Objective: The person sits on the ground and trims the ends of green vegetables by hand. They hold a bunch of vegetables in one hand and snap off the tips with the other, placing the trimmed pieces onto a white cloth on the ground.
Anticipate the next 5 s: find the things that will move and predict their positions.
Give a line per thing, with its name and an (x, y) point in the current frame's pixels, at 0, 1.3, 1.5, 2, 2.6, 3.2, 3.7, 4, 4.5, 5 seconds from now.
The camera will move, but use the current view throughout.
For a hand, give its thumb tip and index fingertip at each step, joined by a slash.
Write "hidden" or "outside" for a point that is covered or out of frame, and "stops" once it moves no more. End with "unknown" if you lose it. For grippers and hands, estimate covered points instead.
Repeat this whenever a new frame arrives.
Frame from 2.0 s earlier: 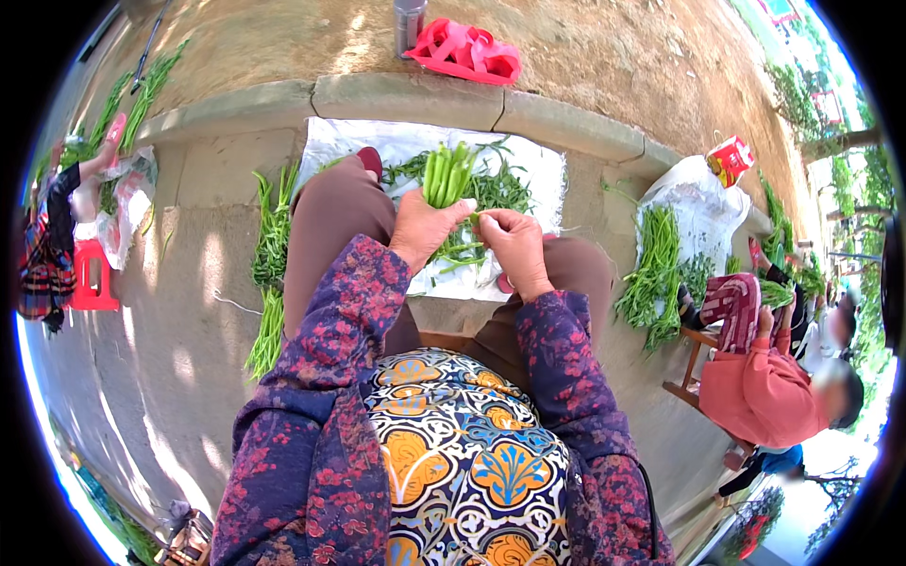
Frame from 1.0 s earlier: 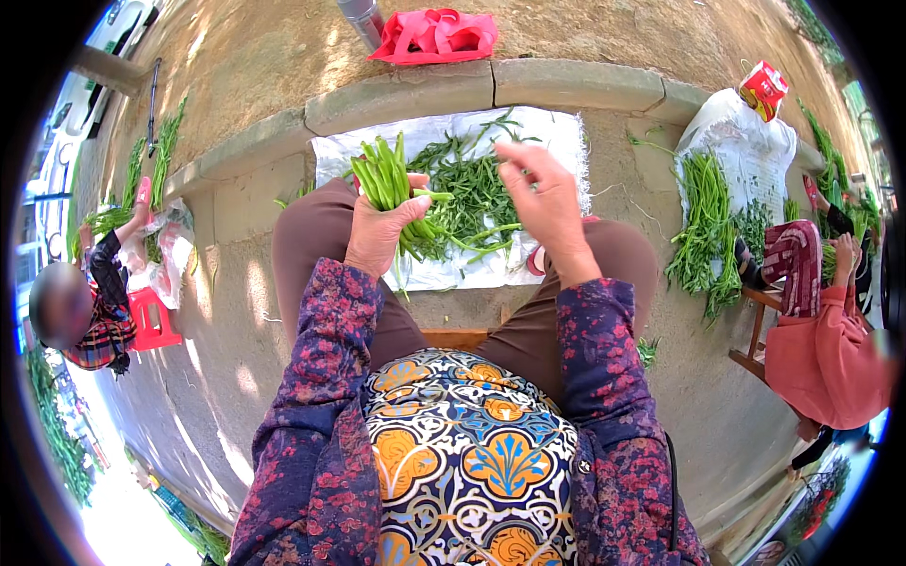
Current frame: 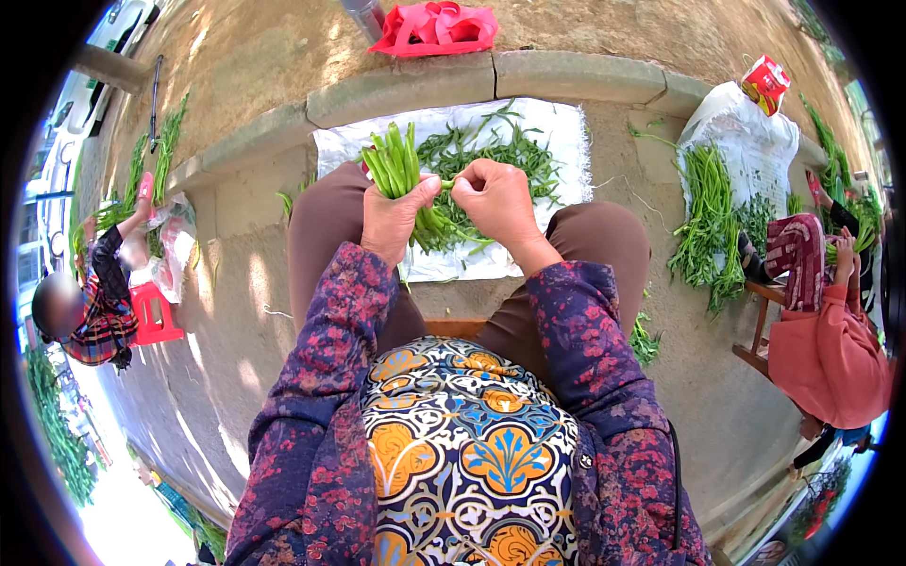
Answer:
bunch of green vegetable stems: (402, 178) (412, 180) (415, 181) (393, 183) (377, 170) (402, 166) (446, 182) (442, 186) (439, 183) (400, 168)
left hand: (435, 183)/(434, 180) (441, 193)/(437, 178) (441, 196)/(441, 183) (424, 177)/(421, 169) (358, 152)/(387, 123) (408, 167)/(422, 159) (445, 178)/(481, 179) (451, 169)/(479, 170) (453, 164)/(462, 162) (404, 144)/(403, 141)
right hand: (460, 184)/(465, 189) (452, 189)/(455, 189) (452, 192)/(460, 194) (490, 155)/(485, 160) (490, 126)/(486, 124) (467, 142)/(459, 143) (462, 146)/(458, 171) (480, 134)/(467, 144) (487, 131)/(471, 134) (574, 107)/(559, 100)

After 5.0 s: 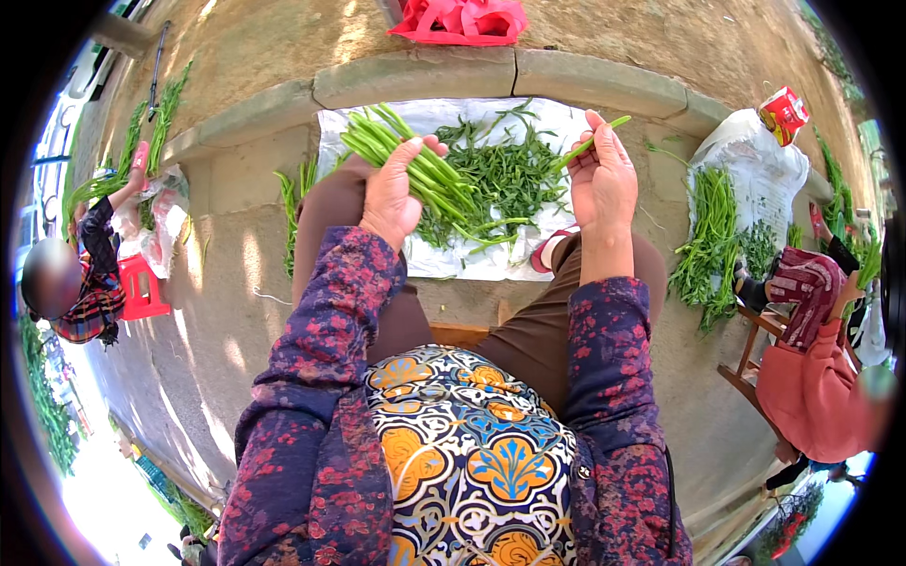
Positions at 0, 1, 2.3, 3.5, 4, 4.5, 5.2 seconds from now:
bunch of green vegetable stems: (413, 167) (465, 181) (459, 185) (472, 191) (468, 192) (473, 191) (456, 180)
left hand: (421, 142)/(419, 138) (490, 198)/(493, 193) (484, 188)/(488, 171) (502, 204)/(502, 189) (497, 201)/(498, 186) (497, 189)/(500, 180) (472, 163)/(483, 154)
right hand: (607, 126)/(591, 115) (517, 136)/(511, 143) (501, 148)/(489, 146) (492, 158)/(488, 162) (472, 162)/(481, 165) (493, 160)/(486, 173) (504, 150)/(491, 147)

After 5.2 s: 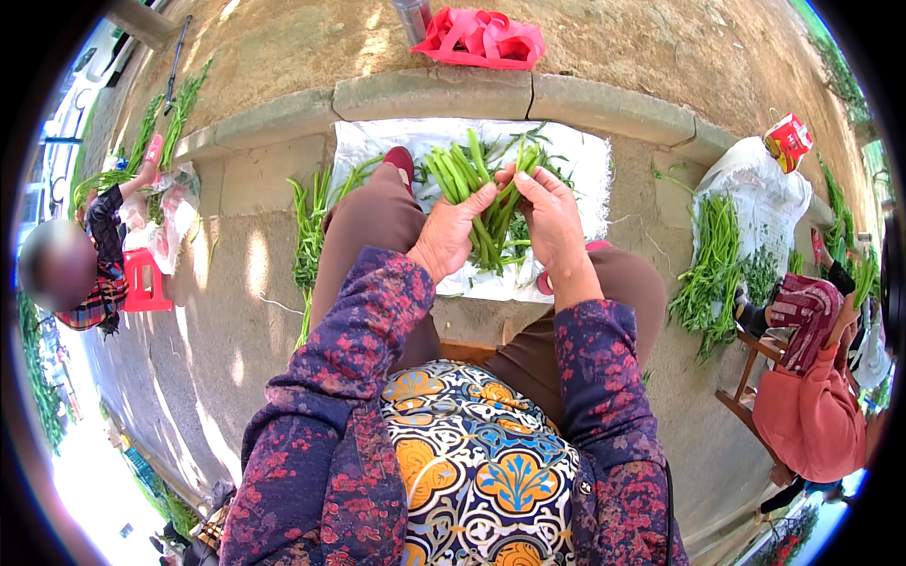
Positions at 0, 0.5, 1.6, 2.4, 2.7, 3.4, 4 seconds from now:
bunch of green vegetable stems: (474, 201) (428, 182) (477, 209) (436, 198) (432, 191) (477, 190) (514, 207)
bunch of green vegetable stems: hidden (564, 188) (522, 203) (535, 202) (568, 209) (586, 232) (566, 222)
left hand: (490, 186)/(501, 177) (432, 156)/(444, 157) (500, 211)/(509, 206) (467, 183)/(469, 188) (465, 183)/(461, 187) (512, 216)/(510, 212) (532, 235)/(524, 236)
right hand: (521, 175)/(509, 171) (609, 162)/(595, 152) (503, 180)/(499, 192) (544, 164)/(530, 171) (607, 154)/(589, 155) (644, 167)/(635, 210) (601, 160)/(597, 204)

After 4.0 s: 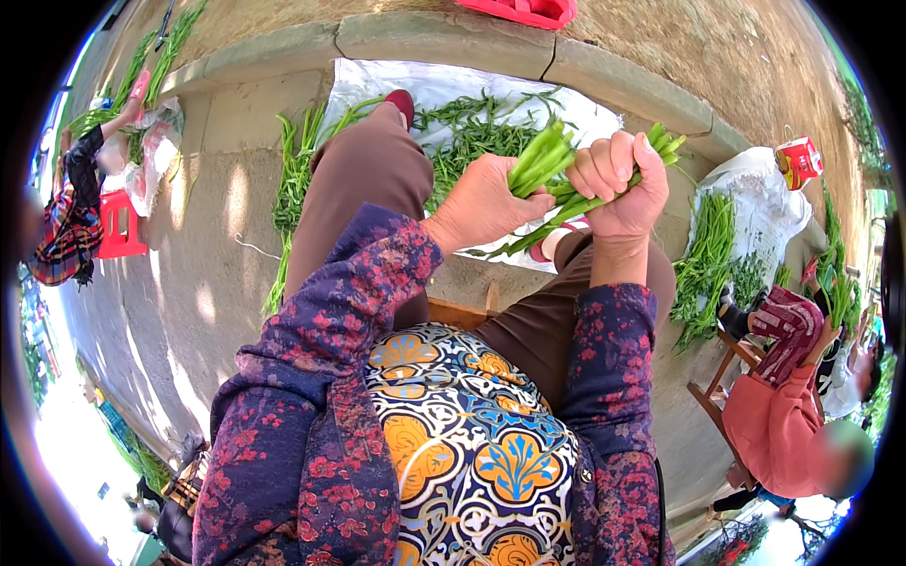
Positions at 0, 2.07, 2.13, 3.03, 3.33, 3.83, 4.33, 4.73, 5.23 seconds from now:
bunch of green vegetable stems: (535, 167) (523, 170) (523, 169) (445, 134) (424, 119) (421, 114) (502, 145) (516, 157) (523, 183)
bunch of green vegetable stems: (595, 192) (591, 170) (592, 170) (627, 186) (644, 179) (649, 169) (586, 179) (585, 174) (583, 164)
left hand: (550, 200)/(541, 199) (532, 195)/(526, 185) (531, 193)/(527, 184) (484, 131)/(481, 133) (463, 108)/(461, 108) (463, 108)/(460, 105) (531, 174)/(536, 169) (534, 190)/(533, 185) (530, 199)/(522, 193)
right hand: (642, 136)/(631, 180) (640, 119)/(617, 137) (641, 119)/(616, 137) (701, 149)/(675, 187) (728, 174)/(710, 187) (699, 160)/(689, 147) (628, 125)/(606, 117) (607, 122)/(588, 122) (590, 123)/(580, 128)

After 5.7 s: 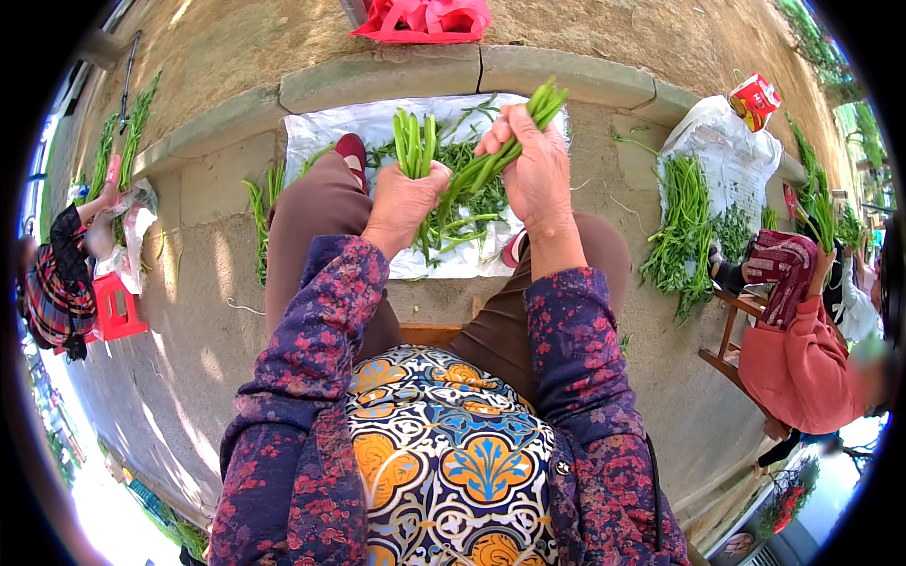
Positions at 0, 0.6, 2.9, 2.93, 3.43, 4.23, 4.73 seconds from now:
bunch of green vegetable stems: (416, 163) (328, 144) (375, 156) (375, 155) (414, 182) (388, 175) (393, 178)
bunch of green vegetable stems: (498, 153) (569, 158) (488, 164) (488, 162) (459, 174) (500, 175) (518, 169)
left hand: (442, 170)/(442, 174) (287, 101)/(322, 78) (400, 138)/(407, 136) (402, 137)/(410, 136) (399, 123)/(444, 144) (403, 149)/(422, 150) (429, 187)/(437, 184)
right hand: (526, 107)/(512, 111) (606, 108)/(597, 110) (466, 129)/(463, 129) (466, 128)/(464, 128) (422, 147)/(428, 159) (512, 124)/(494, 128) (545, 118)/(527, 120)

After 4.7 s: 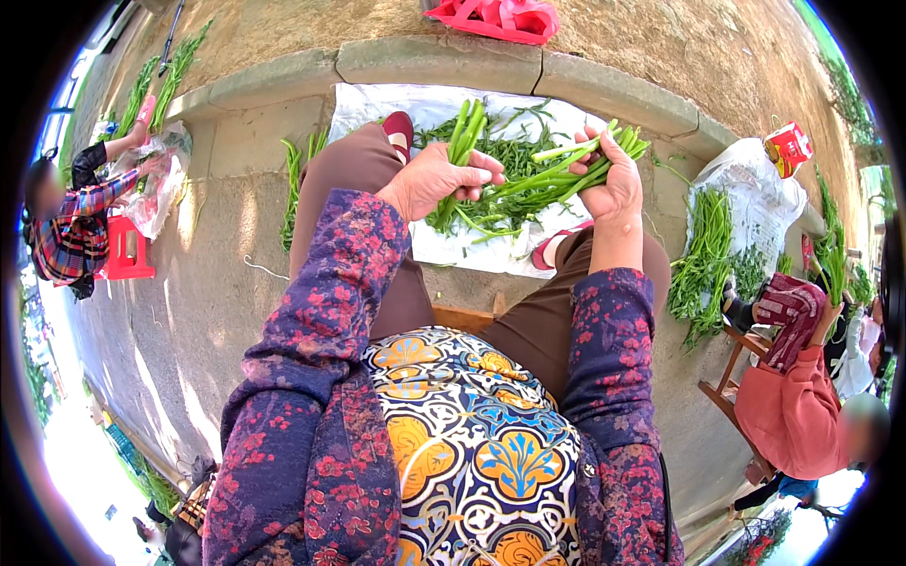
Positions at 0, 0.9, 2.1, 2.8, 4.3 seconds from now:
bunch of green vegetable stems: (457, 158) (485, 180) (458, 160) (469, 159) (428, 159)
bunch of green vegetable stems: (573, 174) (569, 166) (570, 150) (594, 154) (639, 160)
left hand: (492, 174)/(498, 173) (515, 200)/(522, 200) (481, 169)/(485, 173) (497, 182)/(498, 172) (433, 117)/(451, 120)
right hand: (606, 130)/(588, 130) (591, 125)/(572, 120) (588, 119)/(573, 107) (625, 119)/(605, 105) (677, 140)/(662, 129)

